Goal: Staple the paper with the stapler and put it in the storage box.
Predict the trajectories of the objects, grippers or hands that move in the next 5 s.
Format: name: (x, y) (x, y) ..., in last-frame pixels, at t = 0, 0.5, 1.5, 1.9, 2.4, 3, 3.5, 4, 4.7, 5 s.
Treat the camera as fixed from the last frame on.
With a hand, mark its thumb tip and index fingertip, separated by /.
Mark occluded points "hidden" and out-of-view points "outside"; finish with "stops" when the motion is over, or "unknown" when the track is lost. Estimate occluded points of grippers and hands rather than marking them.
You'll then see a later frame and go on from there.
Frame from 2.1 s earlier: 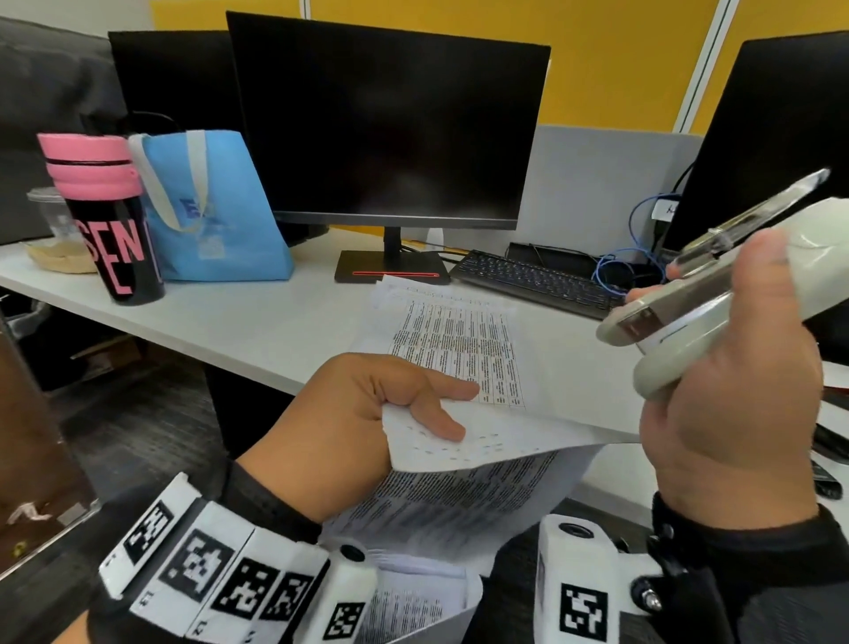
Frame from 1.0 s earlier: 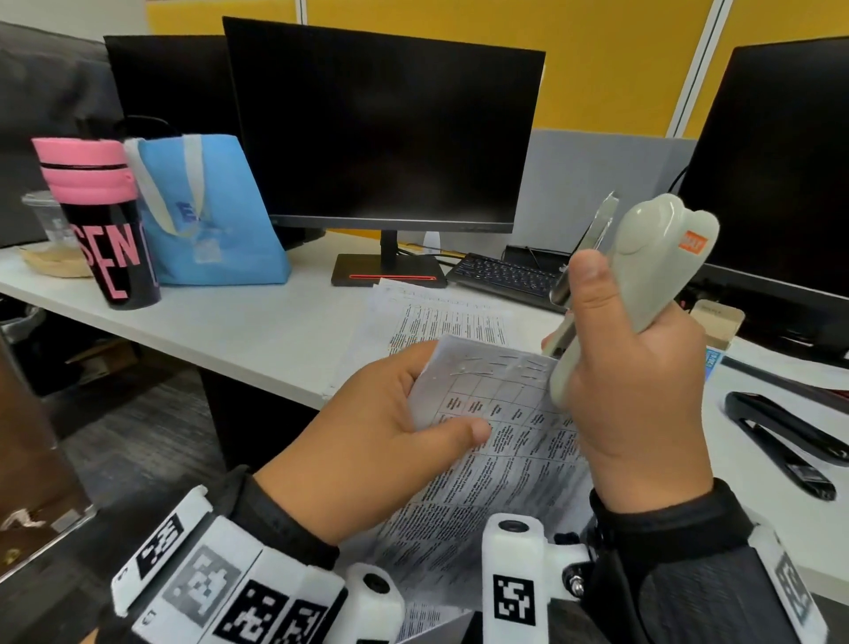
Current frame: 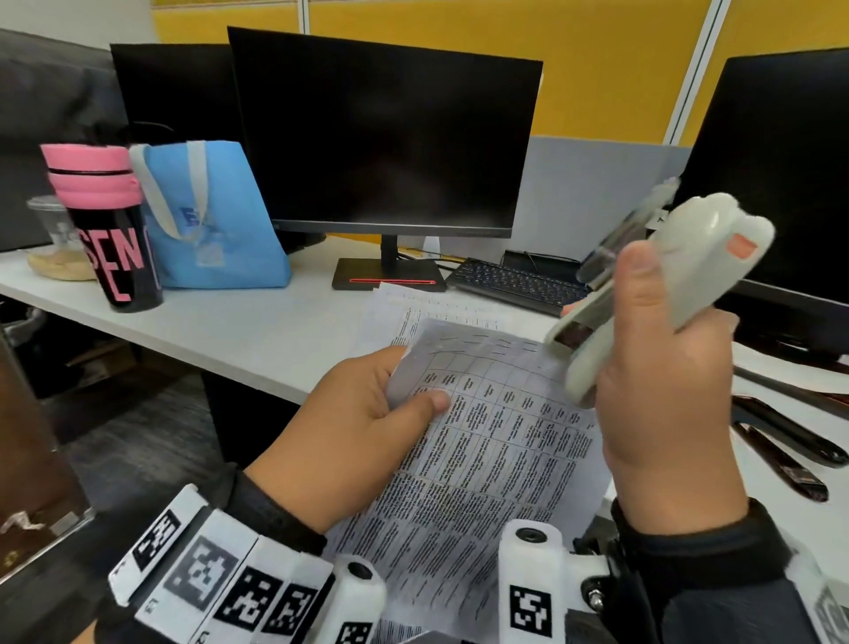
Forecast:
light grey stapler: hidden hidden (662, 311) (609, 354) (584, 425) stops
printed paper set: (478, 471) (464, 467) (454, 484) (423, 477) (410, 498) (372, 536) (375, 564) (370, 617) stops
left hand: (444, 391)/(465, 383) (461, 391)/(473, 383) (408, 484)/(409, 464) (401, 403)/(406, 377) (370, 423)/(378, 407) (334, 491)/(335, 496) (337, 501)/(340, 510) (365, 473)/(351, 489) (377, 453)/(367, 471) (373, 452)/(371, 471)
right hand: (649, 238)/(594, 264) (589, 248)/(549, 277) (708, 240)/(652, 266) (586, 367)/(590, 359) (569, 367)/(580, 340) (462, 488)/(421, 481) (466, 497)/(434, 501) (431, 435)/(414, 430) (453, 430)/(451, 398) (433, 424)/(439, 388)

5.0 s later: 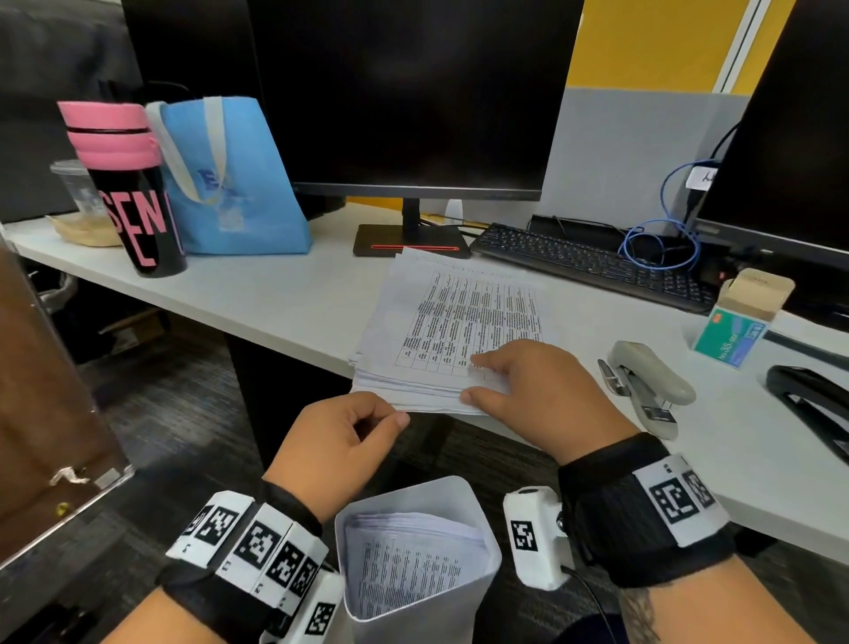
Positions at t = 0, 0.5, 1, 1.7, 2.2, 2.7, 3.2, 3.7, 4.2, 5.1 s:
printed paper set: (467, 323) (467, 323) (465, 310) (466, 391) (482, 404) (460, 407) (446, 423) (452, 451) (463, 424) (427, 399)
left hand: (400, 417)/(399, 434) (392, 394)/(389, 417) (375, 389)/(378, 410) (376, 396)/(347, 343) (383, 365)/(326, 301) (382, 333)/(389, 307) (415, 351)/(400, 359) (445, 369)/(399, 290) (390, 335)/(350, 284) (365, 378)/(375, 373)
right hand: (462, 389)/(467, 353) (453, 370)/(444, 370) (464, 355)/(458, 364) (521, 353)/(532, 334) (570, 351)/(562, 325) (561, 322)/(596, 257) (507, 337)/(503, 290) (451, 370)/(446, 327) (610, 363)/(554, 356) (542, 322)/(544, 341)

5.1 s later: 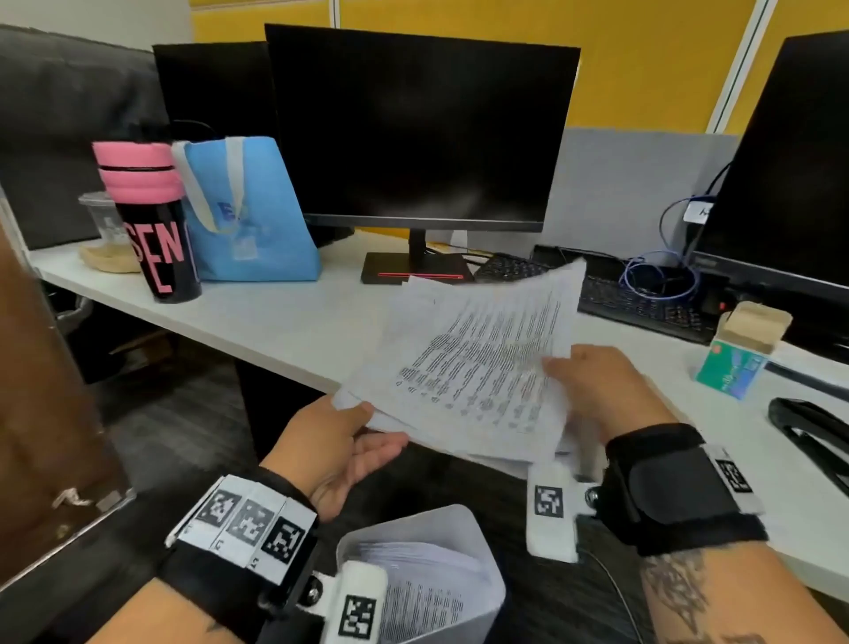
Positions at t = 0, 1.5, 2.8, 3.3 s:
light grey stapler: hidden (695, 282) hidden (709, 272)
printed paper set: (431, 428) (472, 457) (475, 471) (495, 457)
printed paper set: (480, 356) (472, 309) stops
left hand: (371, 405)/(380, 401) (434, 372)/(455, 366) (434, 459)/(420, 450) (440, 384)/(458, 380)
right hand: (543, 353)/(545, 371) (654, 236)/(621, 261) unknown

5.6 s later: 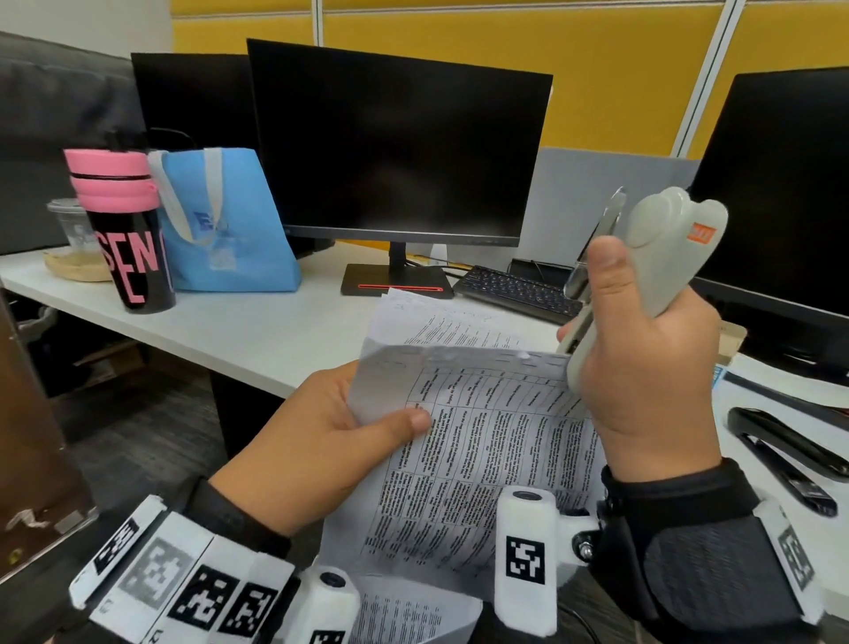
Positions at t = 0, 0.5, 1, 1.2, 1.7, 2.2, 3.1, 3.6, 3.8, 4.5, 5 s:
light grey stapler: (646, 272) (663, 272) (683, 272) (637, 282) (635, 278) (698, 292) (647, 382) (615, 439) stops
printed paper set: (464, 465) (449, 476) (461, 461) (460, 454) (448, 481) (441, 477) (404, 489) (391, 540) (394, 550) (394, 555) (390, 615)
printed paper set: (444, 324) (444, 324) (444, 324) (444, 324) (444, 324) (444, 324) (444, 324) (444, 324) (444, 324) (444, 324) (431, 370)
left hand: (424, 420)/(445, 390) (389, 492)/(388, 465) (396, 397)/(418, 381) (402, 397)/(425, 378) (420, 441)/(432, 416) (381, 465)/(380, 445) (349, 419)/(351, 391) (336, 502)/(329, 501) (338, 512)/(333, 511) (339, 517)/(347, 506) (344, 472)/(347, 439)

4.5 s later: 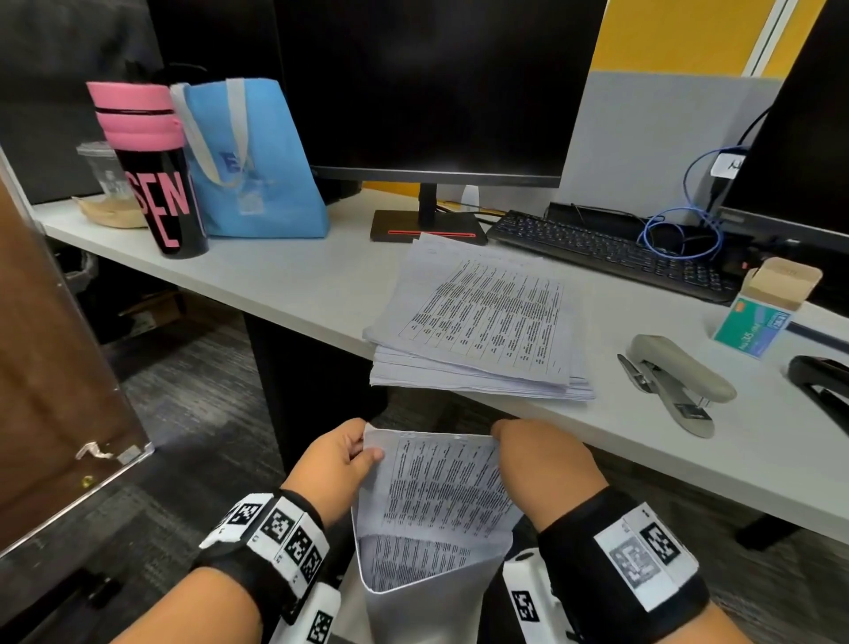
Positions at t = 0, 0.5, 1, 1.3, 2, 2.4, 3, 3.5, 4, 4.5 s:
light grey stapler: (677, 378) (677, 378) (677, 378) (677, 378) (677, 378) (677, 378) (677, 378) (677, 378) (677, 378) (761, 252)
printed paper set: (435, 489) (444, 540) stops
printed paper set: (486, 312) (477, 306) (476, 288) (441, 368) (472, 388) (475, 356) (489, 376) (479, 402) (478, 442) (476, 448)
left hand: (378, 454)/(385, 444) (382, 411)/(385, 380) (331, 346)/(358, 401) (352, 337)/(396, 361) (375, 346)/(374, 335) (409, 387)/(391, 314) (420, 337)/(428, 346) (458, 357)/(465, 356) (434, 328)/(445, 332) (452, 343)/(458, 340)
right hand: (508, 449)/(492, 442) (499, 355)/(495, 321) (533, 323)/(513, 319) (568, 401)/(540, 386) (557, 364)/(564, 375) (559, 369)/(560, 359) (600, 288)/(647, 224) (525, 331)/(511, 332) (660, 303)/(695, 305) (713, 275)/(713, 287)

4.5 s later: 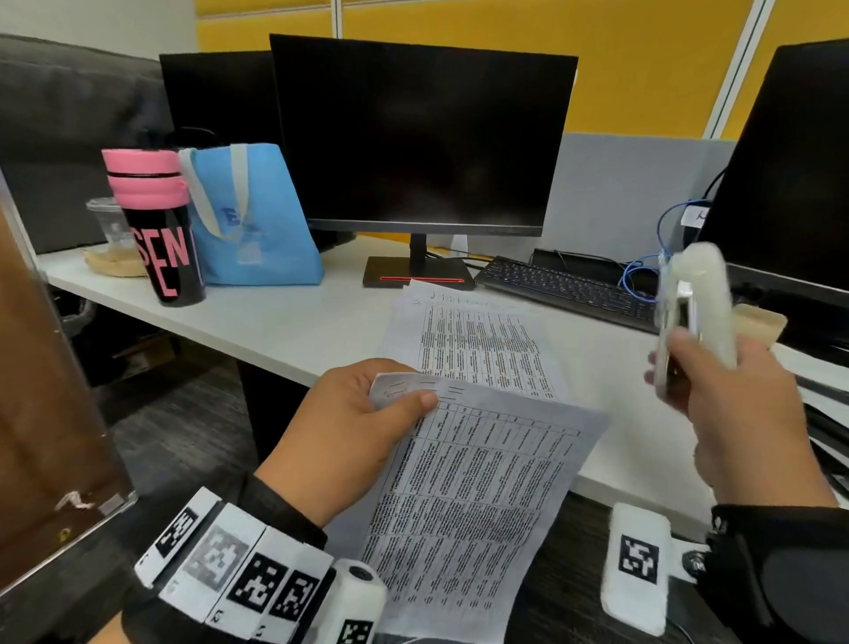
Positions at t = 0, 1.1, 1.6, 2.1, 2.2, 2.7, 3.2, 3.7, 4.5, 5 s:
light grey stapler: (694, 319) (607, 310) (619, 308) (637, 306) (641, 306) (621, 305) hidden hidden (688, 299) (668, 364)
printed paper set: (458, 498) (482, 488) (489, 487) (498, 487) (499, 487) (501, 468) (486, 488) (503, 474) (491, 486) (471, 484)
left hand: (431, 395)/(437, 392) (497, 421)/(501, 395) unknown
right hand: (674, 327)/(678, 336) (570, 271)/(549, 302) unknown

